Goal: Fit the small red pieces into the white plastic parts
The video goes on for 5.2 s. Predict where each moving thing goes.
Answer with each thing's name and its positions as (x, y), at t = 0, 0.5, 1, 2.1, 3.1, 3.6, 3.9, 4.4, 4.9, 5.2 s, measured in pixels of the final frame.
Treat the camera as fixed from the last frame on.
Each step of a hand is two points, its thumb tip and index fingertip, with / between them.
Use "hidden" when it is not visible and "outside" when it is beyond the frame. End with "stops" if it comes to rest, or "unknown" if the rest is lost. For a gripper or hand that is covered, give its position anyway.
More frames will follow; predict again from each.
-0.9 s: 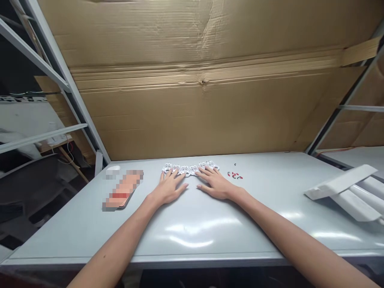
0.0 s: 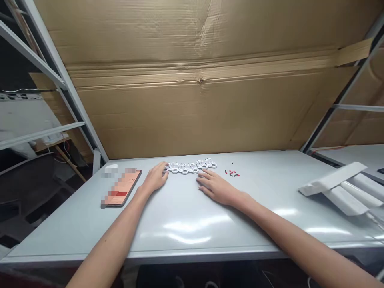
white plastic part: (166, 166) (163, 172) (194, 187) (193, 186) (197, 188) (197, 187) (198, 188) (197, 188) (197, 188) (193, 188)
small red piece: hidden hidden hidden (220, 168) (199, 180) (200, 179) hidden hidden hidden hidden
left hand: (167, 171)/(170, 165) (168, 174)/(168, 166) (198, 199)/(195, 181) (195, 193)/(192, 181) (197, 195)/(195, 182) (196, 193)/(195, 184) (197, 193)/(196, 183) (197, 193)/(196, 183) (197, 195)/(197, 183) (200, 199)/(197, 185)
right hand: (199, 187)/(195, 183) (202, 185)/(196, 179) (203, 184)/(197, 184) (218, 169)/(219, 170) (200, 181)/(197, 182) (203, 180)/(196, 180) (200, 184)/(196, 186) (202, 188)/(197, 191) (202, 190)/(195, 191) (200, 191)/(194, 192)

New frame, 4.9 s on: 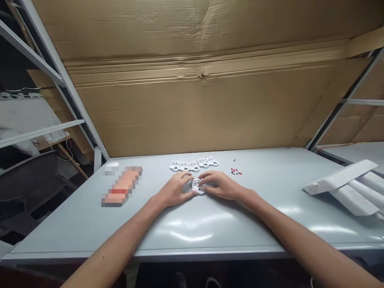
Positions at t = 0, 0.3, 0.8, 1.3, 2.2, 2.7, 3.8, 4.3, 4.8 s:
white plastic part: (197, 186) (193, 186) (188, 186) (159, 170) (162, 167) stops
white plastic part: (175, 166) (175, 166) (175, 166) (175, 166) (175, 167) (194, 185) stops
small red piece: hidden hidden hidden hidden hidden (231, 169) (209, 167) stops
left hand: (198, 193)/(197, 181) (201, 197)/(197, 184) (192, 193)/(193, 181) (164, 176)/(161, 166) (178, 170)/(179, 161) (200, 192)/(199, 176) (196, 194)/(195, 180) stops
right hand: (202, 189)/(196, 189) (200, 189)/(194, 191) (204, 183)/(199, 187) (207, 179)/(202, 184) (234, 169)/(233, 171) (234, 171)/(233, 174) (209, 169)/(207, 166) (208, 171)/(206, 168) (207, 169)/(206, 171)

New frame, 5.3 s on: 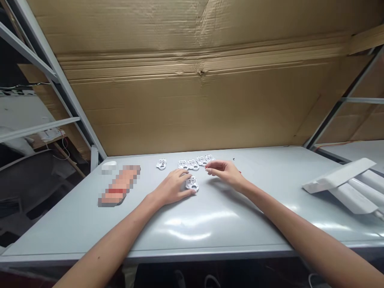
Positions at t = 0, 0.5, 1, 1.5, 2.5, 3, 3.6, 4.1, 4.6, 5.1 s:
white plastic part: (192, 183) (192, 184) (192, 184) (194, 184) (197, 184) (197, 184) (198, 185) (198, 186) (193, 185) (170, 162)
left hand: (195, 192)/(195, 180) (195, 192)/(194, 178) (194, 192)/(194, 178) (196, 191)/(194, 181) (194, 193)/(193, 180) (195, 191)/(195, 181) (196, 191)/(197, 182) (196, 192)/(197, 182) (197, 195)/(195, 184) (174, 168)/(171, 158)
right hand: (206, 170)/(206, 170) (208, 163)/(206, 167) (210, 166)/(208, 164) (204, 170)/(202, 171) (208, 171)/(207, 168) (202, 174)/(200, 176) (200, 183)/(197, 185) (205, 185)/(198, 187) (204, 189)/(196, 190) (205, 184)/(201, 187)

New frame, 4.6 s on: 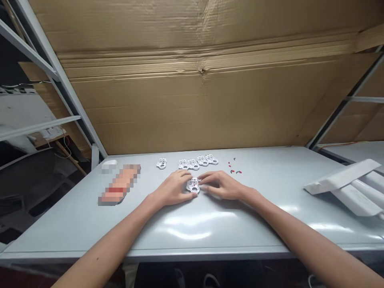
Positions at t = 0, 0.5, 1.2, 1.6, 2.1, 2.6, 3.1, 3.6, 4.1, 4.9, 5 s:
white plastic part: (193, 185) (170, 161) stops
white plastic part: (183, 164) (183, 164) (183, 164) (184, 173) (190, 181) (190, 182) (191, 182) (191, 181) (194, 184) (198, 185) (198, 184)
small red piece: hidden hidden hidden hidden (230, 166) (209, 162) (215, 162) (213, 161) (205, 172) (199, 179) (199, 179)
left hand: (196, 195)/(195, 184) (174, 167)/(171, 157) (185, 170)/(184, 157) (188, 178)/(189, 165) (193, 187)/(194, 173) (193, 191)/(192, 178) (195, 189)/(193, 179) (192, 189)/(190, 177) (196, 191)/(194, 181) stops
right hand: (204, 189)/(196, 189) (205, 183)/(201, 187) (208, 177)/(204, 179) (234, 166)/(232, 167) (232, 170)/(232, 171) (210, 165)/(207, 163) (218, 158)/(217, 159) (213, 161)/(211, 160) (205, 174)/(203, 175) (202, 183)/(198, 185) (202, 183)/(198, 185)

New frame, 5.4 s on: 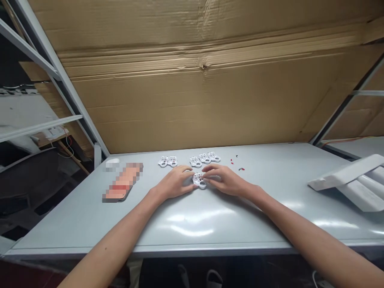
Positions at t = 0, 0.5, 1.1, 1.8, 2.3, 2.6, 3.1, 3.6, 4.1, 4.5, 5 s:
white plastic part: (199, 181) (192, 177) (186, 171) (182, 161) stops
white plastic part: (196, 162) (196, 162) (196, 162) (196, 162) (196, 163) (197, 170) (198, 175) (201, 182) (201, 180) (200, 180) (203, 183)
small red piece: hidden hidden hidden hidden hidden hidden (232, 163) (230, 164) (211, 163) (208, 164) (204, 175)
left hand: (197, 186)/(196, 179) (196, 184)/(195, 175) (189, 183)/(190, 181) (192, 177)/(189, 165) (201, 182)/(200, 170) (200, 183)/(203, 178) (197, 185)/(201, 176) (201, 189)/(204, 178) (201, 188)/(199, 177) (199, 187)/(198, 176) (201, 188)/(201, 179)
right hand: (206, 181)/(199, 182) (204, 186)/(193, 178) (205, 180)/(198, 178) (206, 182)/(198, 177) (206, 181)/(199, 178) (211, 173)/(207, 173) (238, 163)/(235, 162) (231, 163)/(230, 166) (211, 163)/(208, 164) (212, 165)/(209, 164) (205, 175)/(204, 177)

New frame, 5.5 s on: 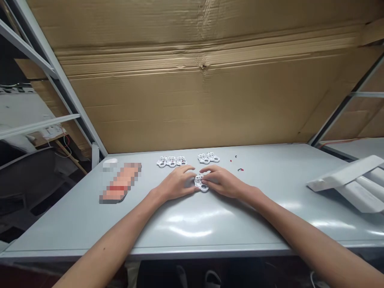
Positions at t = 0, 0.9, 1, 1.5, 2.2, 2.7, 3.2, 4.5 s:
white plastic part: (201, 183) (196, 173) (196, 173) (194, 165) (192, 161) stops
white plastic part: (203, 158) (203, 158) (203, 158) (203, 158) (203, 158) (205, 168) (200, 180) (199, 178)
small red piece: (231, 161) (231, 161) (231, 161) (231, 161) (231, 161) (231, 161) hidden (212, 162)
left hand: (198, 189)/(199, 180) (189, 178)/(184, 165) (189, 178)/(185, 165) (186, 176)/(184, 165) (187, 177)/(185, 164) (188, 178)/(188, 168) (187, 180)/(196, 173) (197, 184)/(198, 173)
right hand: (206, 183)/(201, 187) (202, 183)/(194, 176) (200, 186)/(192, 177) (192, 181)/(190, 168) (203, 174)/(200, 165) (208, 172)/(203, 165) (213, 166)/(208, 161) (214, 159)/(211, 161)

